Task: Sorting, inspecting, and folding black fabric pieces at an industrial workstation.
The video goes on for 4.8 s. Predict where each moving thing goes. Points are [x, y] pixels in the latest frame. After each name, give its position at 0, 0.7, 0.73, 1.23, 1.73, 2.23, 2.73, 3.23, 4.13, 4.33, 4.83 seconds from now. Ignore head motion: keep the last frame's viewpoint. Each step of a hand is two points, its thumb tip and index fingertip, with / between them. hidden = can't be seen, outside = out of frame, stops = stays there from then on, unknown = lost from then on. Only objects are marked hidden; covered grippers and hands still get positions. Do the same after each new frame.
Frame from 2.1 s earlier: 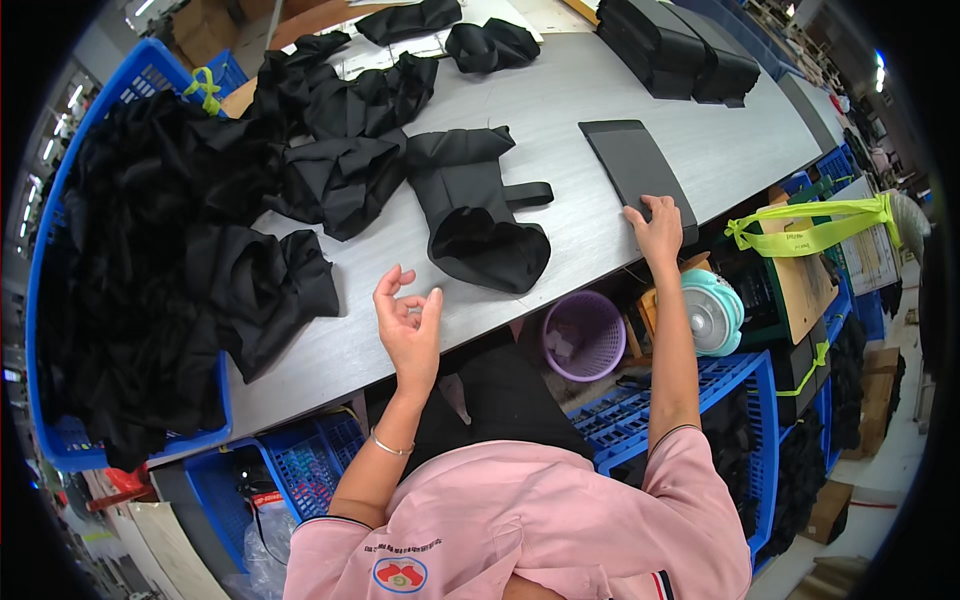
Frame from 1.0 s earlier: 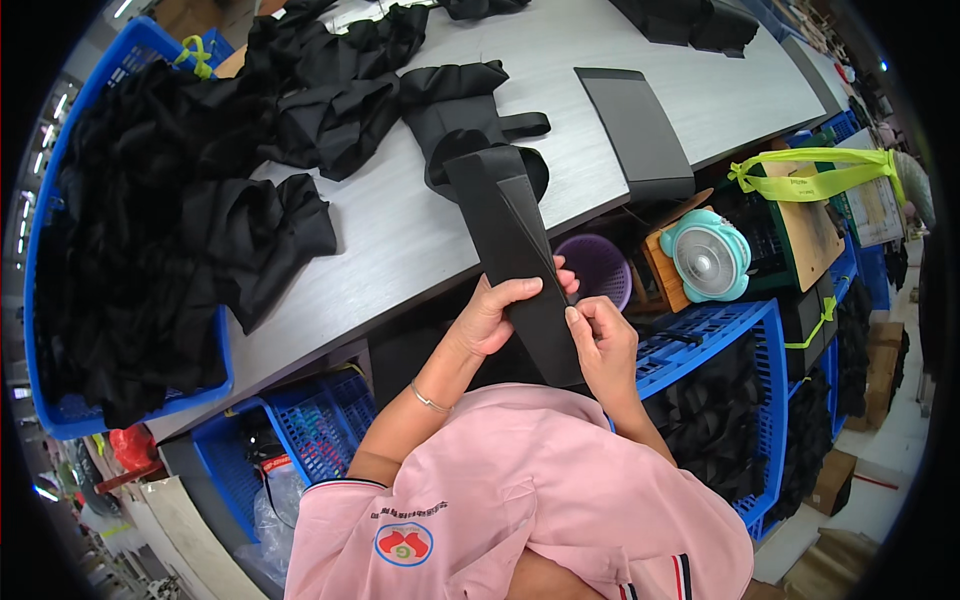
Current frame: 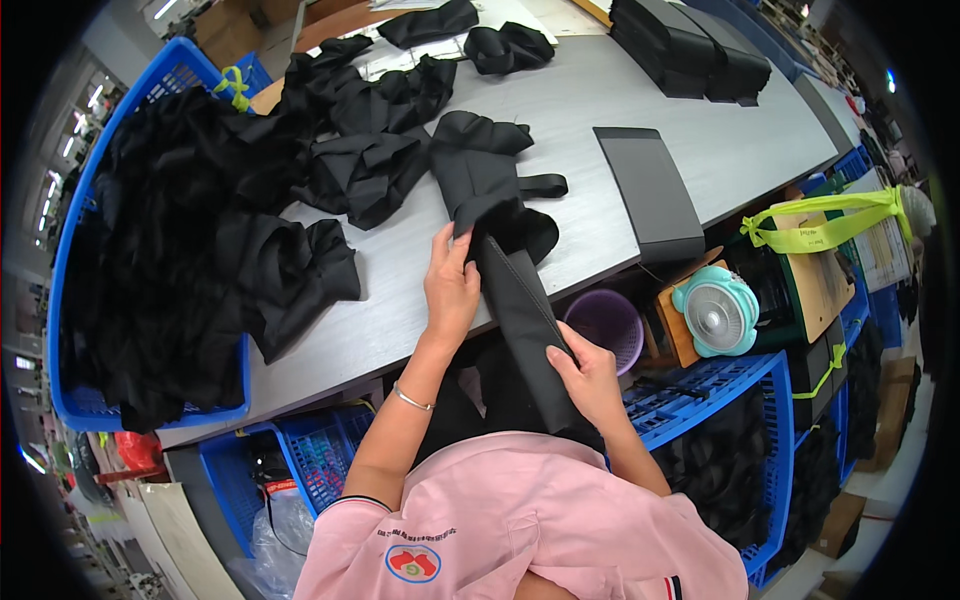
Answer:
black fabric pouch with strap loop: [485, 183] [478, 233] [478, 232] [496, 232] [495, 234] [503, 240] [513, 228] [514, 223] [515, 246] [501, 288] [514, 344]
left hand: [469, 259]/[471, 237] [518, 341]/[560, 313] [507, 341]/[541, 305] [496, 322]/[473, 271] [498, 322]/[508, 282] [507, 327]/[512, 290] [492, 328]/[486, 285] [503, 329]/[514, 319] [511, 359]/[520, 343] [465, 332]/[490, 331] [484, 354]/[498, 345]
right hand: [554, 351]/[551, 324] [509, 292]/[503, 281] [513, 284]/[506, 272] [537, 268]/[522, 255] [546, 273]/[531, 257] [547, 273]/[534, 257] [531, 275]/[529, 255] [515, 299]/[519, 281] [500, 316]/[509, 324] [504, 368]/[515, 375] [570, 317]/[569, 318]

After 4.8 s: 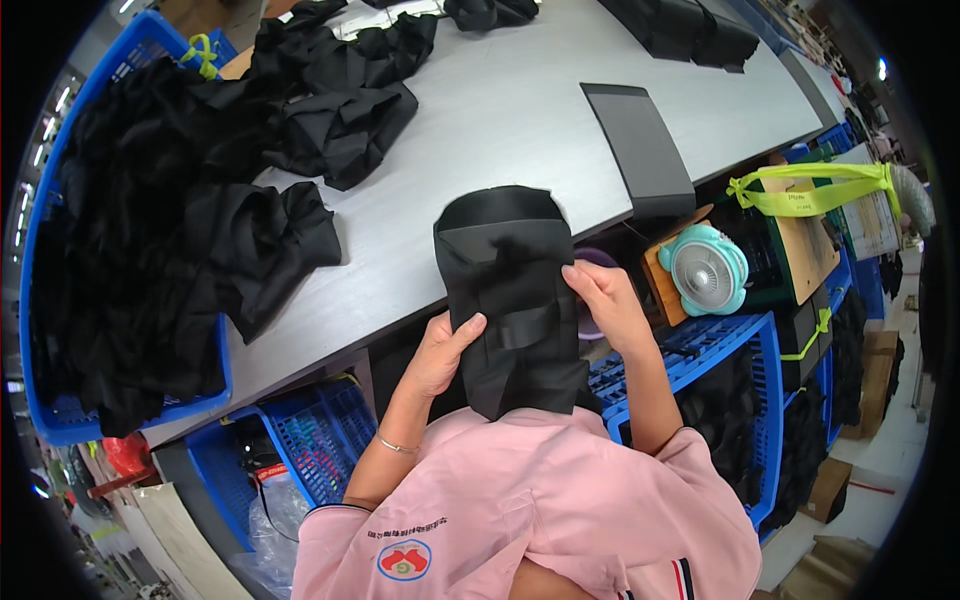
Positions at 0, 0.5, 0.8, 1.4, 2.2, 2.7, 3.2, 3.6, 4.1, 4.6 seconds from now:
black fabric pouch with strap loop: [513, 300] [496, 295] [473, 322] [457, 312] [698, 484] hidden hidden hidden hidden hidden
black fabric pouch: [350, 132] [350, 132] [350, 132] [350, 132] [350, 132] [350, 132] [350, 132] [367, 128] [478, 198] [527, 210]
left hand: [476, 315]/[489, 305] [471, 315]/[473, 292] [488, 312]/[480, 283] [390, 268]/[419, 259] outside outside [389, 141]/[363, 132] [328, 124]/[326, 108] [438, 270]/[433, 263] [521, 286]/[534, 262]
right hand: [565, 272]/[563, 273] [540, 281]/[538, 285] [487, 335]/[512, 330] [549, 401]/[526, 377] [676, 508]/[680, 499] [705, 436]/[710, 433] [625, 335]/[621, 325] [589, 336]/[585, 326] [499, 257]/[498, 217] [503, 300]/[500, 282]

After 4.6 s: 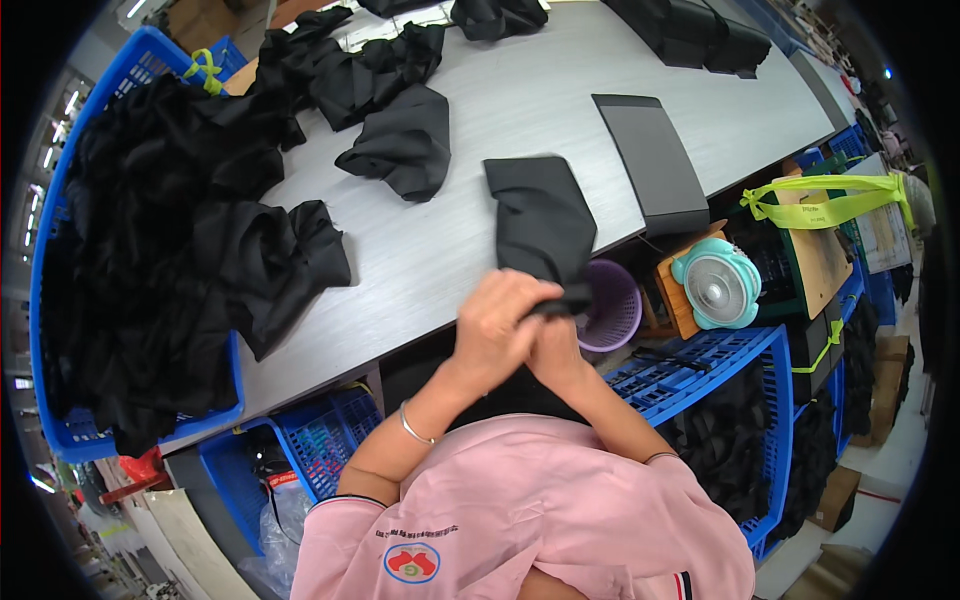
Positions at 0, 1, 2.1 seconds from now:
black fabric pouch: [543, 232] [521, 231] [471, 362]
left hand: [535, 311]/[548, 289] [487, 176]/[488, 192] [450, 246]/[455, 254]
right hand: [516, 321]/[514, 303] [497, 269]/[500, 263] [529, 316]/[510, 323]

